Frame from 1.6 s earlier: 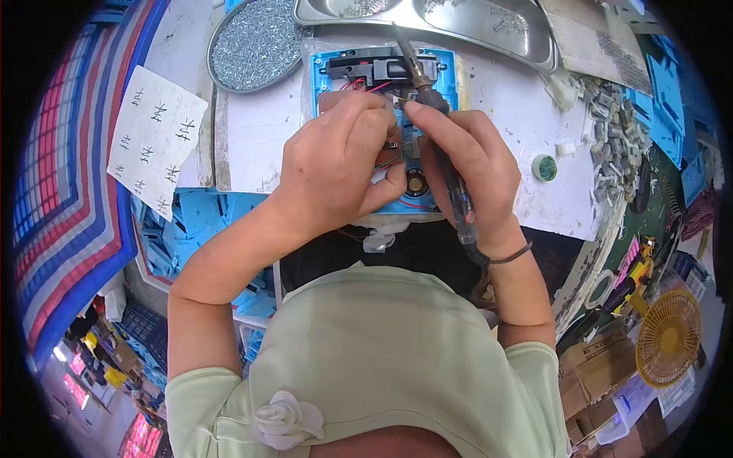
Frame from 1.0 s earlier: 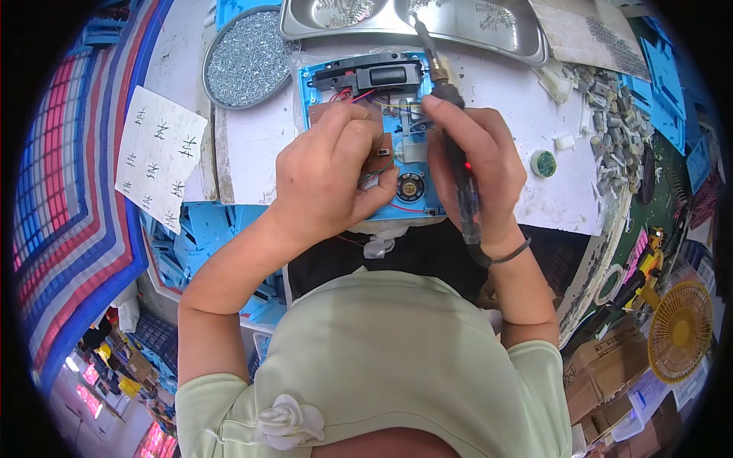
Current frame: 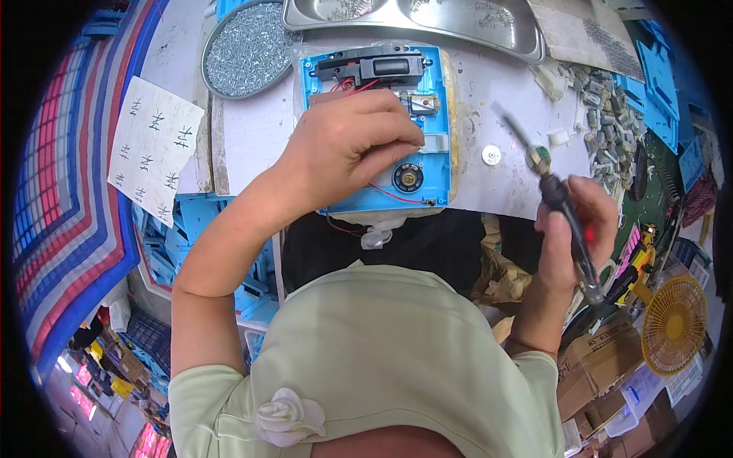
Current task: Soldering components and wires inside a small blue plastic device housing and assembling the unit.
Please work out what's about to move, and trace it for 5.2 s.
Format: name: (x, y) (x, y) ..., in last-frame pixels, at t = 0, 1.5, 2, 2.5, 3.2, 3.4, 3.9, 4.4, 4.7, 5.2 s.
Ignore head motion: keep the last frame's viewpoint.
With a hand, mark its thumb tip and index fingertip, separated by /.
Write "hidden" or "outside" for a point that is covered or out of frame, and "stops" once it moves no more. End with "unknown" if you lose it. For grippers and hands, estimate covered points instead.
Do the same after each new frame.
black soldering iron: (559, 204) (524, 213) (521, 212) (507, 218) (504, 234) (520, 235) (564, 235) (568, 239) (631, 278) hidden
left hand: (401, 147)/(409, 140) (390, 163)/(399, 154) (393, 166)/(391, 159) (390, 166)/(390, 161) (390, 172)/(392, 164) (389, 169)/(391, 163) (394, 183)/(410, 168) (391, 188)/(406, 174) (349, 179)/(373, 140) (321, 150)/(315, 132)
right hand: (545, 217)/(565, 185) (511, 216)/(517, 187) (511, 217)/(520, 186) (495, 221)/(499, 195) (485, 228)/(493, 205) (508, 237)/(521, 212) (555, 241)/(569, 217) (562, 242)/(573, 219) (624, 253)/(633, 243) (672, 215)/(669, 206)

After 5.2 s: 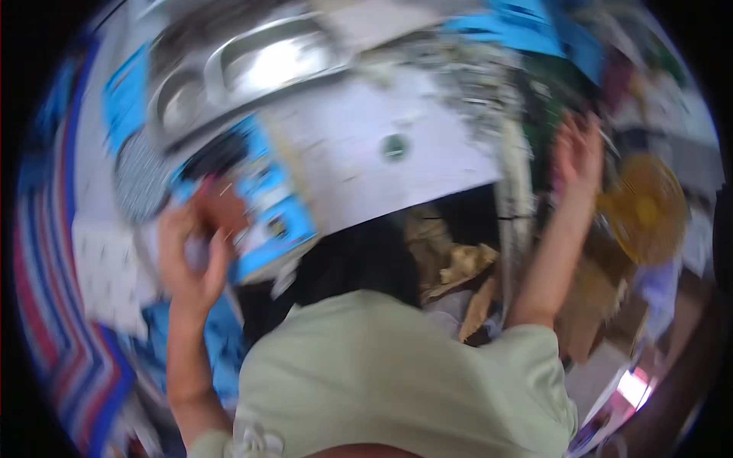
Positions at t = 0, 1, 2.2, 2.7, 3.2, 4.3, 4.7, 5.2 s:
blue plastic back cover: hidden hidden hidden hidden outside (142, 172) (259, 178) (256, 193)
left hand: (216, 233)/(201, 223) (257, 225)/(261, 209) (257, 193)/(258, 172) (255, 198)/(251, 169) (258, 201)/(257, 169) (164, 214)/(157, 159) (237, 209)/(181, 158) (234, 233)/(191, 203)
right hand: (579, 115)/(573, 108) (294, 234)/(293, 223) (282, 156)/(297, 147) (275, 155)/(290, 144) outside (237, 112)/(223, 49) (320, 206)/(313, 153) (306, 213)/(292, 156)

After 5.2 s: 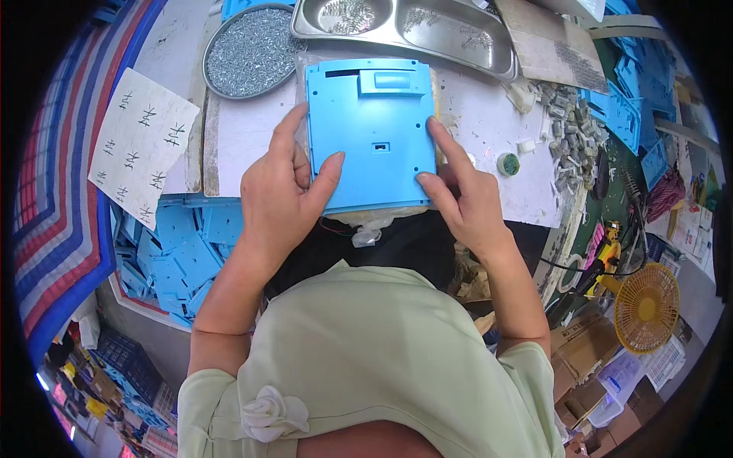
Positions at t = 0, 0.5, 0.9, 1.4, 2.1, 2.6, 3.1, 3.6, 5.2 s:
left hand: (337, 162)/(302, 109) (286, 123)/(282, 93) (247, 58)/(244, 55) (313, 101)/(301, 101) (312, 95)/(301, 90) (312, 98)/(295, 100) (260, 67)/(245, 66) (258, 64)/(244, 69) (372, 175)/(372, 162)
right hand: (418, 179)/(431, 122) (423, 170)/(432, 126) (299, 43)/(286, 33) (352, 30)/(360, 22) (412, 36)/(411, 24) (281, 27)/(288, 26) (331, 30)/(336, 15) (424, 133)/(432, 123) unknown

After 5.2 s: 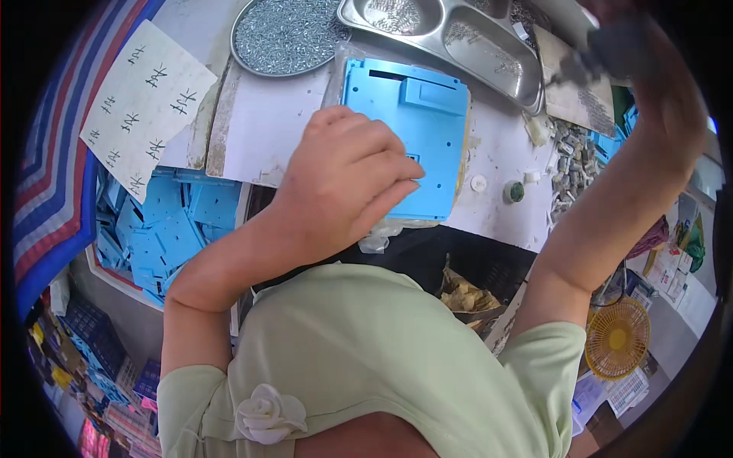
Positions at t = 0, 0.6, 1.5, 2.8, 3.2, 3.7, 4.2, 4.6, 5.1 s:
grey electric screwdriver: hidden (635, 218) (628, 255) (588, 279) (601, 269) (581, 69) (581, 17) (601, 35) (613, 209)
left hand: (400, 186)/(406, 174) (407, 184)/(411, 167) (292, 20)/(275, 18) (391, 178)/(376, 165) (386, 183)/(380, 170) (389, 188)/(374, 180) (384, 186)/(373, 177) (392, 191)/(378, 177) (389, 196)/(383, 173)

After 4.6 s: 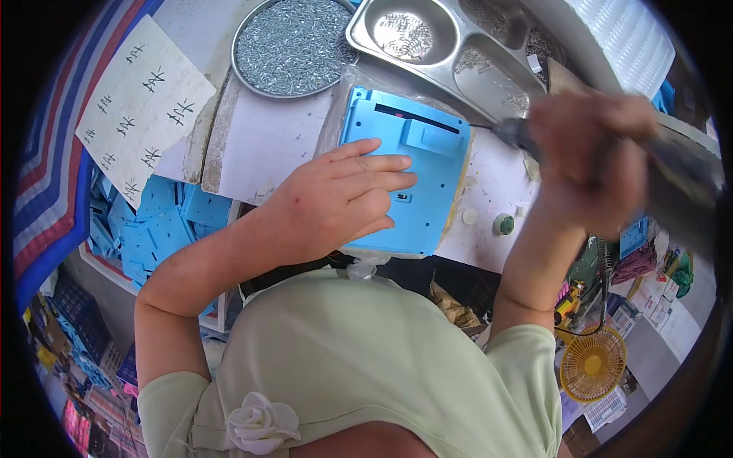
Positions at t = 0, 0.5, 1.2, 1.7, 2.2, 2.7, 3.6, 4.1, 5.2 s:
grey electric screwdriver: (624, 166) (570, 335) (590, 234) (532, 67) (534, 100) (514, 88) (582, 306) (538, 348) (438, 334)
left hand: (383, 222)/(369, 211) (379, 230)/(375, 211) (325, 176)/(311, 160) (288, 156)/(300, 145) (290, 143)/(291, 114) (330, 161)/(318, 129) (364, 193)/(358, 164) (362, 204)/(365, 184) (300, 132)/(302, 93)
right hand: (615, 149)/(603, 141) (549, 436)/(570, 353) (632, 235)/(600, 181) (440, 15)/(425, 24) (443, 39)/(452, 70) (410, 70)/(403, 62) (629, 356)/(610, 295) (552, 385)/(526, 296) (307, 280)/(339, 257)

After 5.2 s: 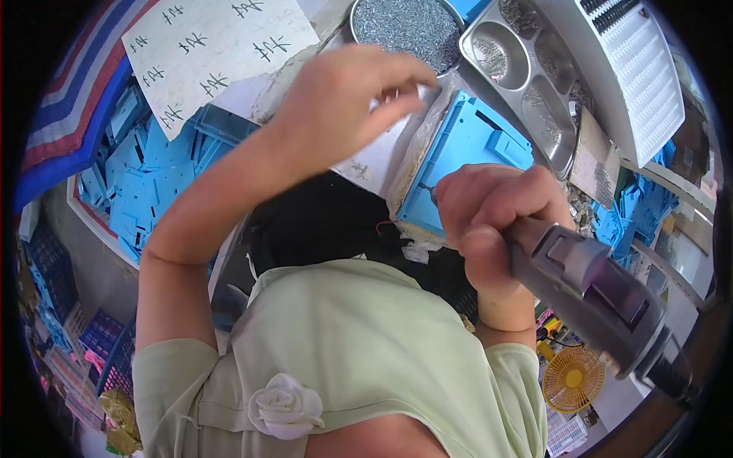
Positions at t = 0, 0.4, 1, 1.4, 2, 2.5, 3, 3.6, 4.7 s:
blue device housing with speaker: (464, 163) (464, 163) (464, 163) (464, 163) (470, 176) (491, 187) (137, 192) hidden hidden
blue plastic back cover: (466, 158) (466, 158) (466, 158) (466, 158) (463, 171) (487, 180) (137, 190) hidden hidden
grey electric screwdriver: (567, 275) (600, 295) (531, 341) (618, 329) (619, 287) (633, 341) (659, 272) (669, 265) (689, 133)
white paper sheet with handwriting: (212, 48) (212, 48) (212, 48) (212, 48) (212, 48) (212, 48) (212, 48) outside outside
left hand: (411, 108)/(432, 75) (411, 200)/(430, 183) (349, 172)/(402, 119) (444, 192)/(484, 192) (443, 193)/(475, 187) (468, 170)/(491, 142) (133, 210)/(127, 218) outside (448, 166)/(451, 107)
right hand: (439, 234)/(485, 215) (605, 336)/(592, 277) (435, 313)/(471, 285) (597, 337)/(597, 305) (604, 250)/(593, 247) (632, 340)/(634, 316) (654, 264)/(646, 240) (647, 257)/(638, 240) (561, 186)/(522, 146)

